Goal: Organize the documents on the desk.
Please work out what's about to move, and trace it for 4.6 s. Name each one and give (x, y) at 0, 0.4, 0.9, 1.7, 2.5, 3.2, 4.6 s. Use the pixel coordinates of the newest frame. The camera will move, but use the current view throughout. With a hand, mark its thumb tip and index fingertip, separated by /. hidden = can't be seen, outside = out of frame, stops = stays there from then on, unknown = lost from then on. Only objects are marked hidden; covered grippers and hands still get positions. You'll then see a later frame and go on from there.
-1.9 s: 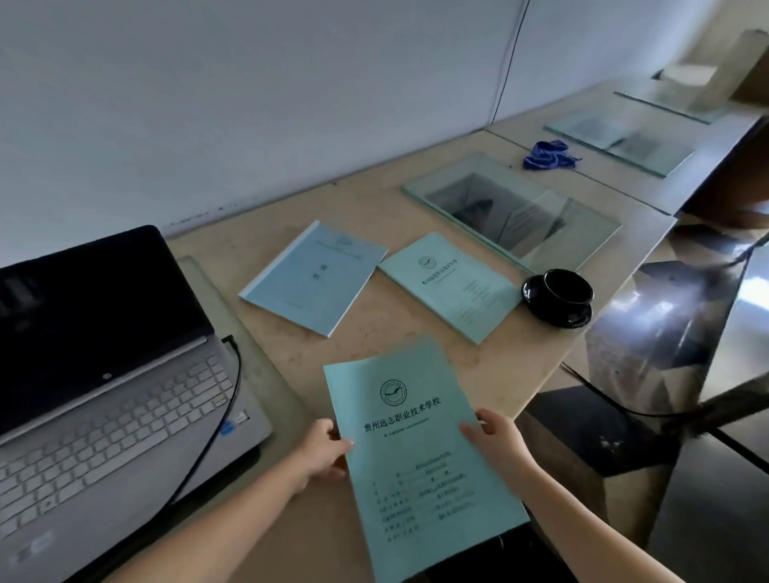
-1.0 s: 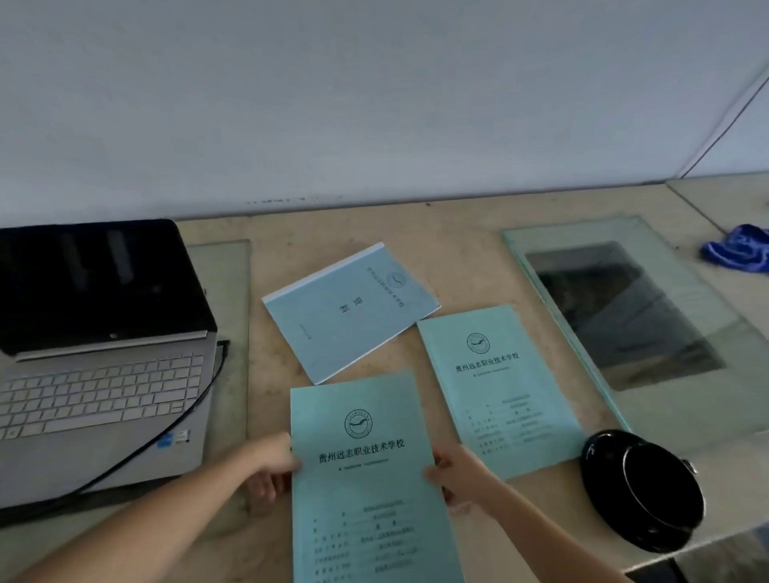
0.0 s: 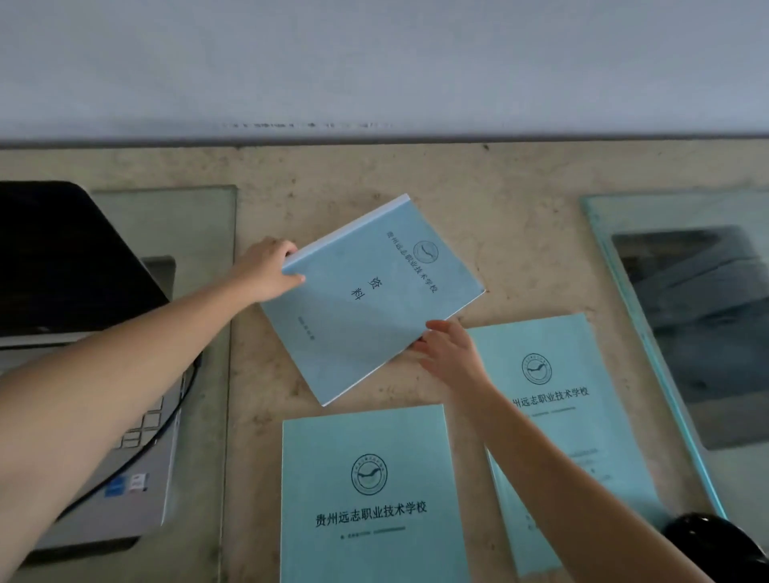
blue booklet with white spine: (370, 295) (359, 273) (354, 314) (371, 571) (376, 576) (379, 582) outside
left hand: (303, 275)/(293, 256) (318, 262)/(321, 241) (300, 356)/(319, 283) (282, 574)/(281, 545) (282, 563)/(276, 521) (290, 551)/(282, 520) (519, 438)/(485, 390)
right hand: (423, 337)/(424, 324) (419, 304)/(417, 294) (412, 313)/(391, 317) (442, 521)/(430, 503) (476, 506)/(465, 501) (466, 519)/(454, 515) (653, 432)/(662, 389)

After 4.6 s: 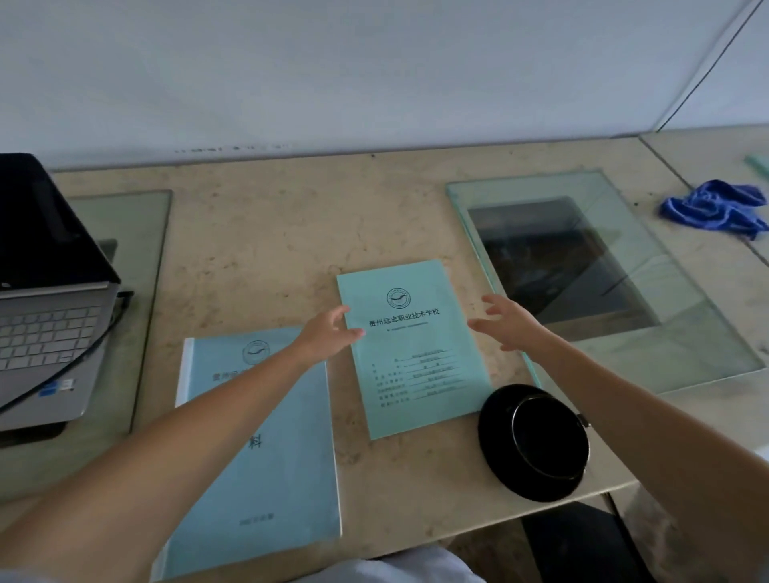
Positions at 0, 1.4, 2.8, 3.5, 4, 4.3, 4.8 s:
green booklet with printed form cover: (412, 346) (374, 355) (260, 445) (263, 443) (266, 420) (257, 331) (245, 289)
left hand: (364, 329)/(349, 306) (329, 325)/(337, 330) (179, 432)/(172, 398) (209, 400)/(188, 386) (216, 380)/(220, 340) (182, 316)/(182, 271) (167, 285)/(167, 252)
right hand: (467, 319)/(483, 295) (423, 324)/(416, 320) (336, 394)/(326, 376) (326, 398)/(324, 376) (326, 378)/(323, 376) (324, 300)/(324, 280) (309, 267)/(305, 245)

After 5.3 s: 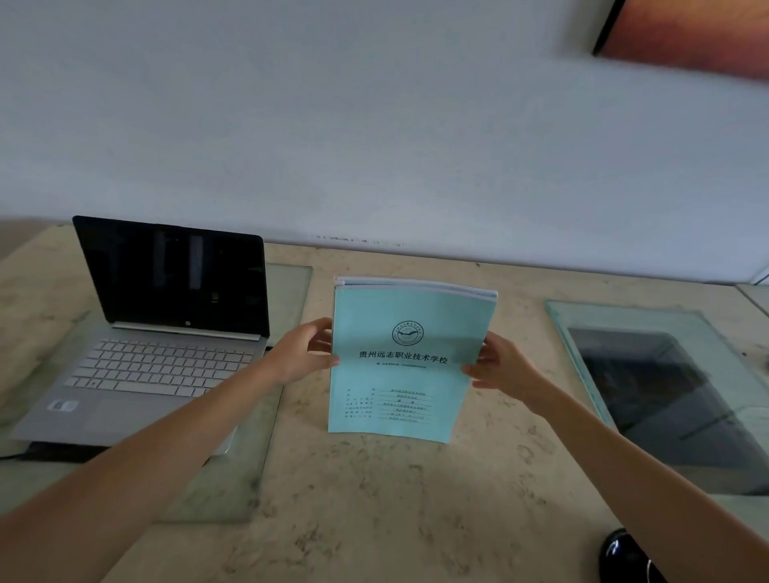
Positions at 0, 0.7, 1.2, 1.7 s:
green booklet with printed form cover: (405, 362) (380, 329) (357, 293) (357, 278)
left hand: (340, 360)/(346, 332) (330, 314)/(327, 313) (317, 279)/(316, 282) (323, 264)/(321, 264)
right hand: (463, 369)/(460, 345) (430, 323)/(424, 316) (394, 280)/(392, 281) (392, 271)/(393, 270)

